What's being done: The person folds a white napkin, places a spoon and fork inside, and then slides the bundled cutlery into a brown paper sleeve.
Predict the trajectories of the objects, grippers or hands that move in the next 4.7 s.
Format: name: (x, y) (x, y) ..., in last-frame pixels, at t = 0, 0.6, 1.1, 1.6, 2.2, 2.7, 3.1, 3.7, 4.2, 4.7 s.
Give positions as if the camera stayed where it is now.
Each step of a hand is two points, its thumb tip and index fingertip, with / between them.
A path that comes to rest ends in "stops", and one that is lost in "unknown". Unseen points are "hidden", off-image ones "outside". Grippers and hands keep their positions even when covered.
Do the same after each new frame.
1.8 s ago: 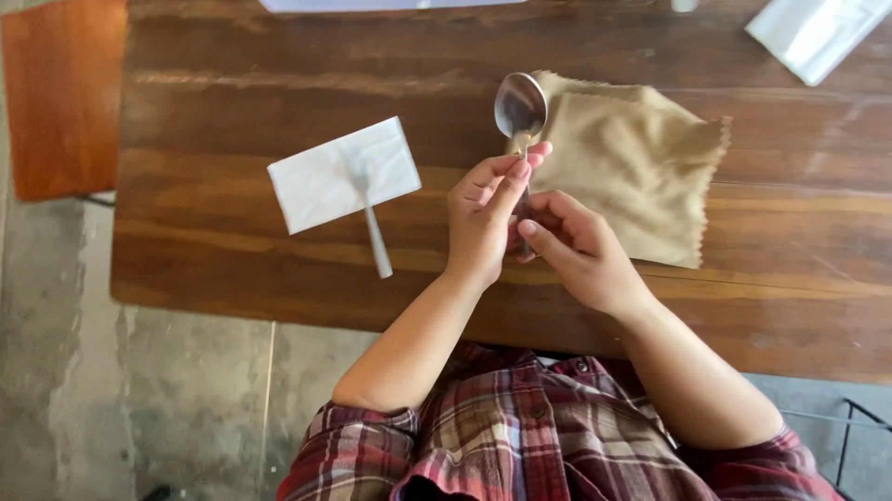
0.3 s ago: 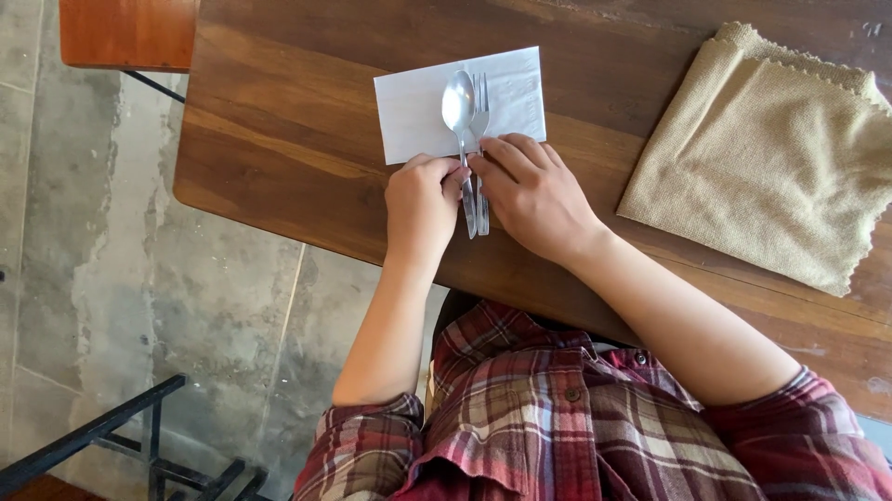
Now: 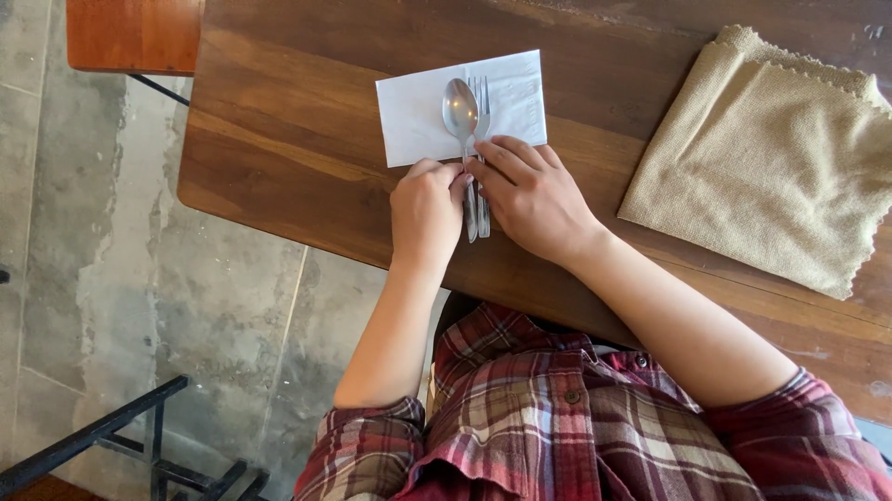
metal spoon: (464, 153) (464, 155) (465, 155) (472, 209) (472, 187) (445, 176) (456, 167) (454, 183) hidden hidden
metal fork: (482, 150) (481, 152) (482, 152) (486, 209) (489, 186) hidden hidden hidden hidden hidden
white paper napkin: (460, 107) (460, 107) (473, 103) (496, 99) (502, 104) (461, 99) (436, 115) (421, 152) (404, 158) (405, 163)
left hand: (470, 176)/(464, 173) (414, 153)/(379, 144) (426, 133)/(414, 131) (487, 133)/(496, 120) (482, 127)/(482, 126) (444, 154)/(441, 119) (450, 164)/(431, 132) (453, 194)/(425, 175) (436, 192)/(438, 166) (428, 176)/(407, 174)
right hand: (482, 184)/(472, 164) (482, 184)/(462, 164) (482, 186)/(462, 166) (481, 192)/(476, 180) (509, 182)/(523, 185) (437, 204)/(471, 170) (476, 168)/(471, 156) (503, 174)/(461, 172) (506, 187)/(477, 186) (492, 190)/(454, 182)

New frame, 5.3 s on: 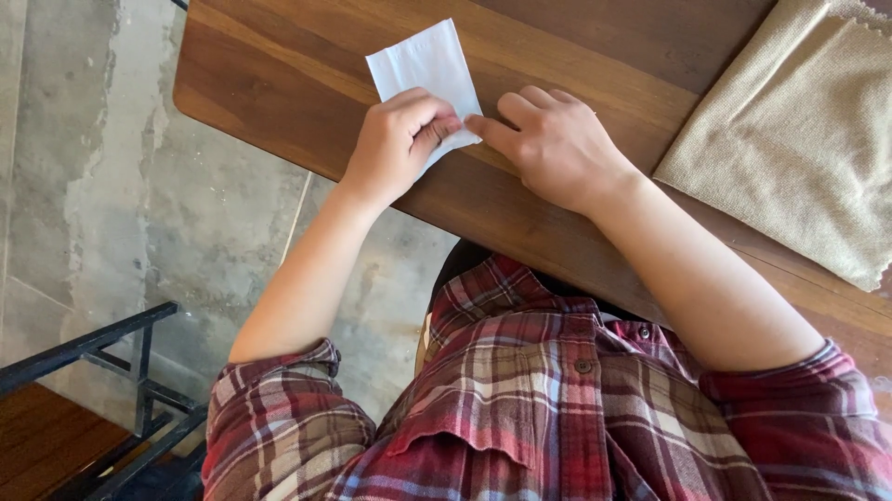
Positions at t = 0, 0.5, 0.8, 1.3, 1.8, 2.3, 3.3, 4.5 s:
metal spoon: hidden hidden (573, 133) (555, 129) (548, 83) (533, 74) (501, 61) (504, 40)
metal fork: hidden hidden (573, 128) (554, 125) (545, 75) (527, 65) (488, 57) (494, 29)
white paper napkin: (425, 86) (425, 84) (422, 83) (420, 86) (408, 90) (402, 93) (402, 92) (389, 89)
left hand: (459, 117)/(452, 126) (456, 144)/(437, 144) (459, 140)/(439, 147) (436, 145)/(429, 141) (437, 145)/(418, 119) (418, 120)/(392, 157) (404, 99)/(393, 65) (386, 73)/(396, 50)
right hand: (514, 137)/(472, 119) (530, 146)/(488, 118) (482, 133)/(482, 140) (460, 124)/(463, 139) (468, 113)/(443, 130) (461, 113)/(437, 98) (430, 128)/(427, 118) (413, 74)/(423, 73)

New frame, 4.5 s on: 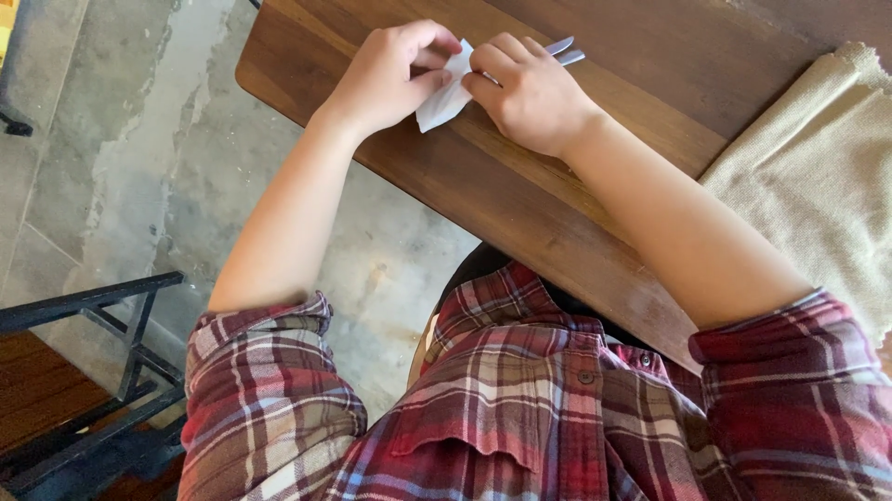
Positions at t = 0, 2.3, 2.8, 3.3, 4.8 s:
metal spoon: (557, 61) hidden outside outside outside
metal fork: (551, 50) hidden outside outside outside
white paper napkin: (446, 89) hidden hidden outside outside
left hand: (447, 74)/(460, 55) outside outside/(676, 4) outside (864, 186)/outside

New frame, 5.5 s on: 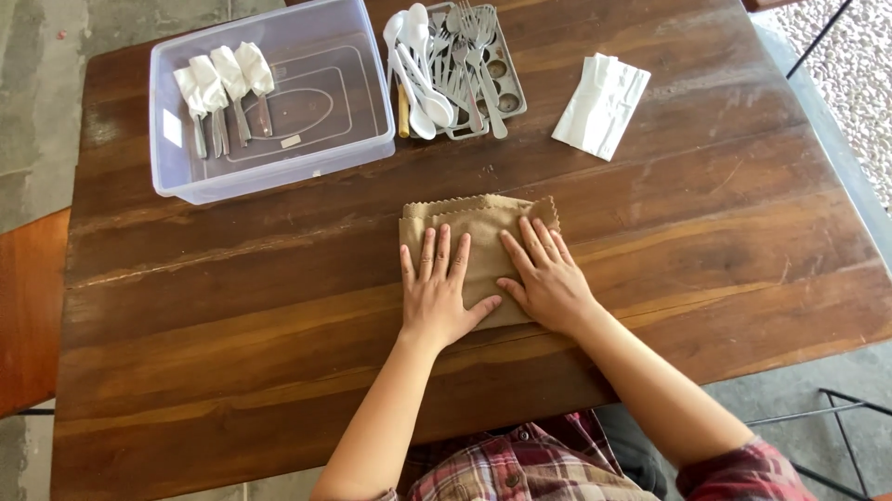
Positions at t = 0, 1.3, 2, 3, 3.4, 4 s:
tan cloth: (479, 262) (476, 270) (493, 274) stops
left hand: (501, 303)/(466, 236) (502, 306)/(463, 244) (430, 63)/(434, 60) (426, 45)/(432, 46) (469, 19)/(459, 13) (433, 48)/(435, 43)
right hand: (498, 279)/(504, 228) (501, 171)/(501, 160) (538, 186)/(528, 176) (537, 183)/(525, 179) (538, 181)/(526, 176) (530, 180)/(526, 176)

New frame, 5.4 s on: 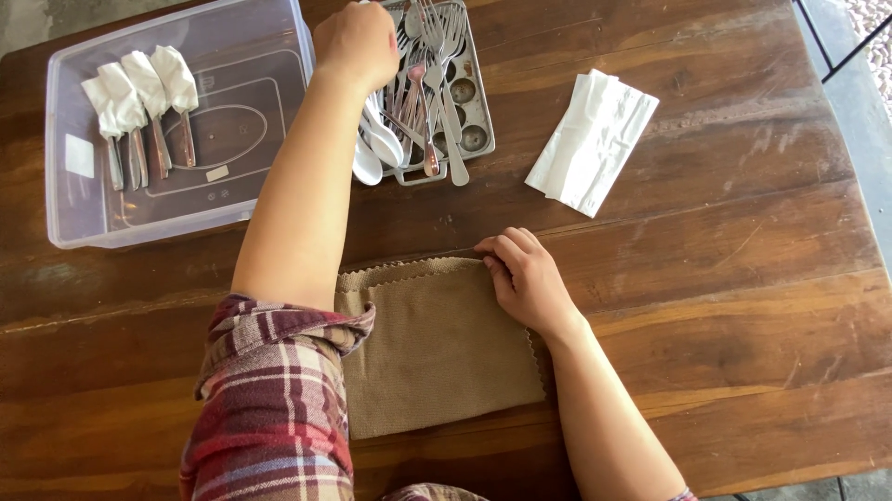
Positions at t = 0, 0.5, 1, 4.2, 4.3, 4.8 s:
pair of white plastic spoons: (372, 139) (372, 139) (372, 139) (372, 139) (372, 139) (391, 144)
left hand: (377, 45)/(386, 62) (434, 61)/(435, 53) (421, 75)/(427, 66) (354, 30)/(334, 12) (366, 55)/(345, 41) (376, 100)/(364, 94)

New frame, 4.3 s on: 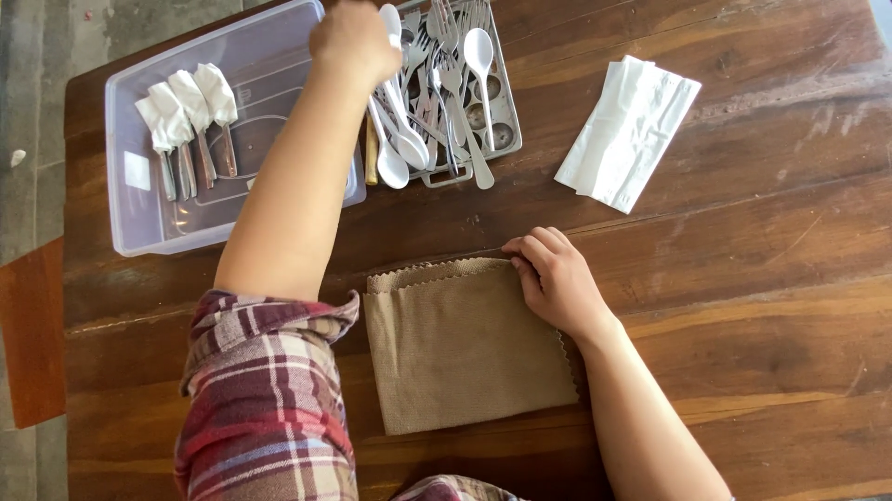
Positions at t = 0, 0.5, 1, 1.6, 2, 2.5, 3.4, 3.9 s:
pair of white plastic spoons: (397, 136) (419, 152) (420, 139) (500, 117) (489, 103) stops
stacked white plastic spoons: (390, 39) (390, 39) (390, 39) (390, 39) (390, 39) (388, 31) (457, 67) (457, 67)
left hand: (390, 56)/(369, 44) (401, 100)/(390, 95) (394, 74)/(381, 69) (480, 55)/(468, 27) (402, 36)/(395, 37) (391, 57)/(365, 45) (474, 29)/(440, 52) (392, 57)/(394, 55)

